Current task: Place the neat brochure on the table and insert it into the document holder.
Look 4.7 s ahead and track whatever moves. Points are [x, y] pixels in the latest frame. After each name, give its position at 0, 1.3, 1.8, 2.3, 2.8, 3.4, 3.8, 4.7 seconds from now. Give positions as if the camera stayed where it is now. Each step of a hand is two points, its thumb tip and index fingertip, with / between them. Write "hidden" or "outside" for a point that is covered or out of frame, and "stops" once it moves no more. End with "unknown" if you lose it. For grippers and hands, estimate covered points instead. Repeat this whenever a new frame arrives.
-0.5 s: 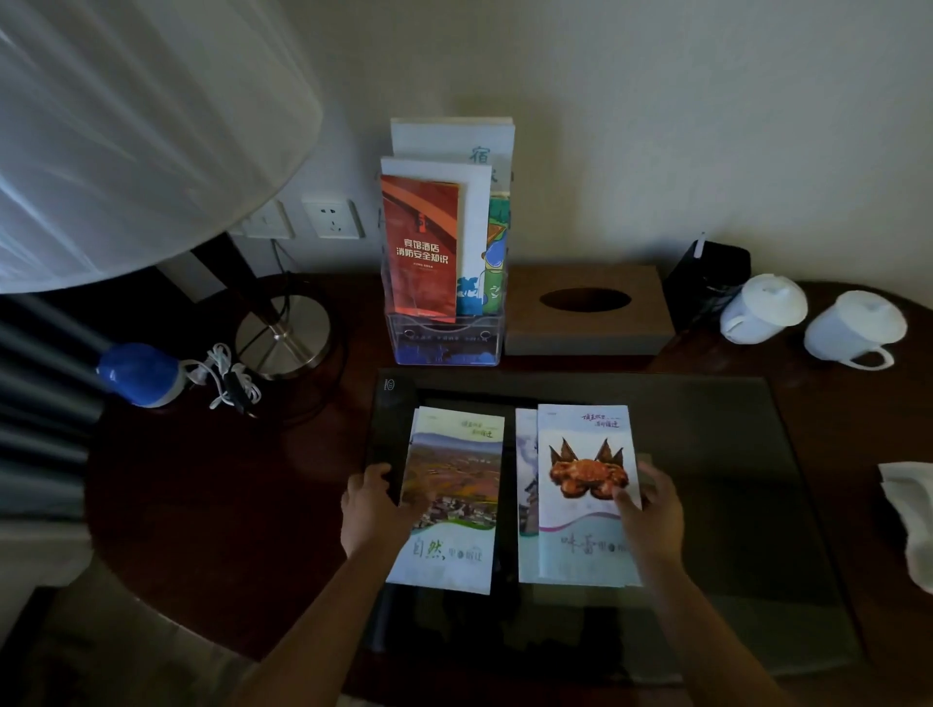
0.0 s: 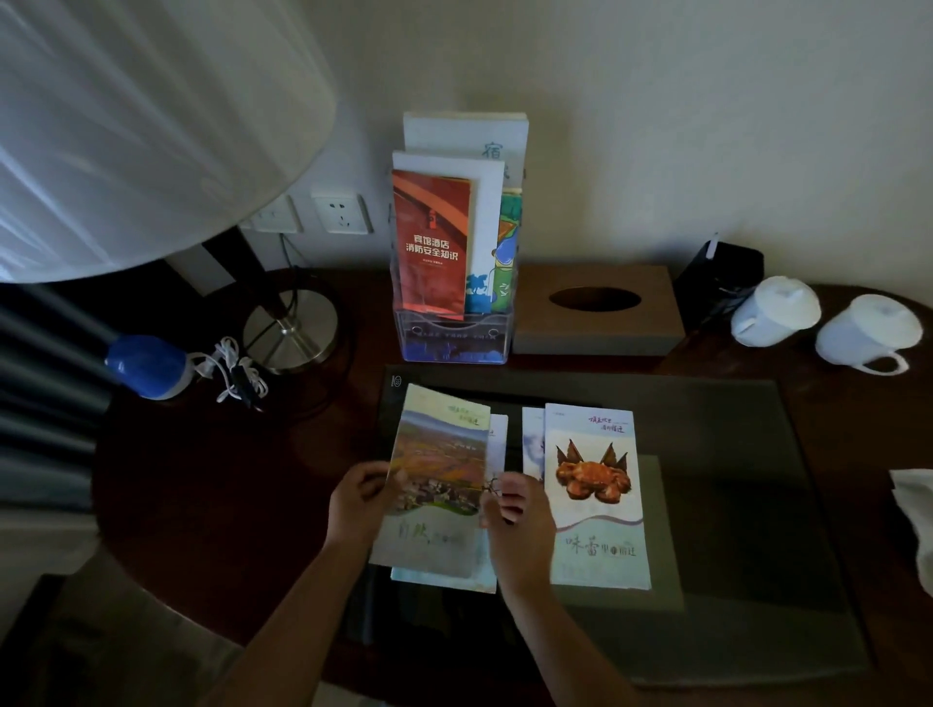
green landscape brochure: [434, 481] [586, 495] [586, 495] [586, 495] hidden hidden hidden hidden
white blossom brochure: [490, 503] [394, 472] [474, 485] [612, 505] [604, 503] [623, 465] [615, 440] hidden
brochure with brown jar picture: hidden [463, 499] [467, 497] [471, 494] [518, 448] [569, 492] [565, 480] [575, 433]
left hand: [404, 474]/[396, 471] [361, 476]/[368, 488] [429, 488]/[439, 489] [463, 502]/[419, 469] [495, 457]/[496, 463] [560, 480]/[511, 455] [538, 474]/[526, 456] [549, 430]/[535, 394]
right hand: [486, 494]/[497, 481] [480, 516]/[501, 486] [500, 484]/[503, 506] [648, 500]/[645, 501] [630, 492]/[647, 487] [607, 480]/[627, 483] [590, 475]/[614, 471] [569, 446]/[600, 407]

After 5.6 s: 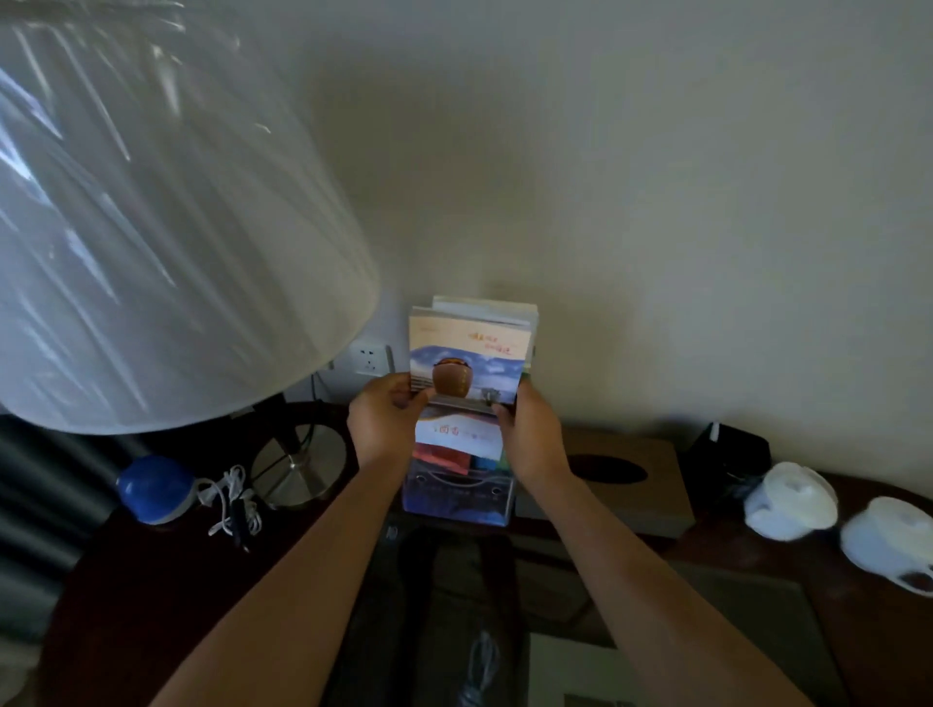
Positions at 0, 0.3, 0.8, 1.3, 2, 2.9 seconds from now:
brochure with brown jar picture: [465, 386] [446, 414] [447, 440] stops
left hand: [429, 394]/[422, 391] [418, 416]/[412, 413] [413, 432]/[408, 418] [411, 423]/[406, 412] [412, 414]/[404, 397] outside
right hand: [500, 404]/[502, 387] [485, 420]/[491, 403] [485, 448]/[498, 426] [485, 433]/[502, 423] [505, 428]/[502, 429] outside

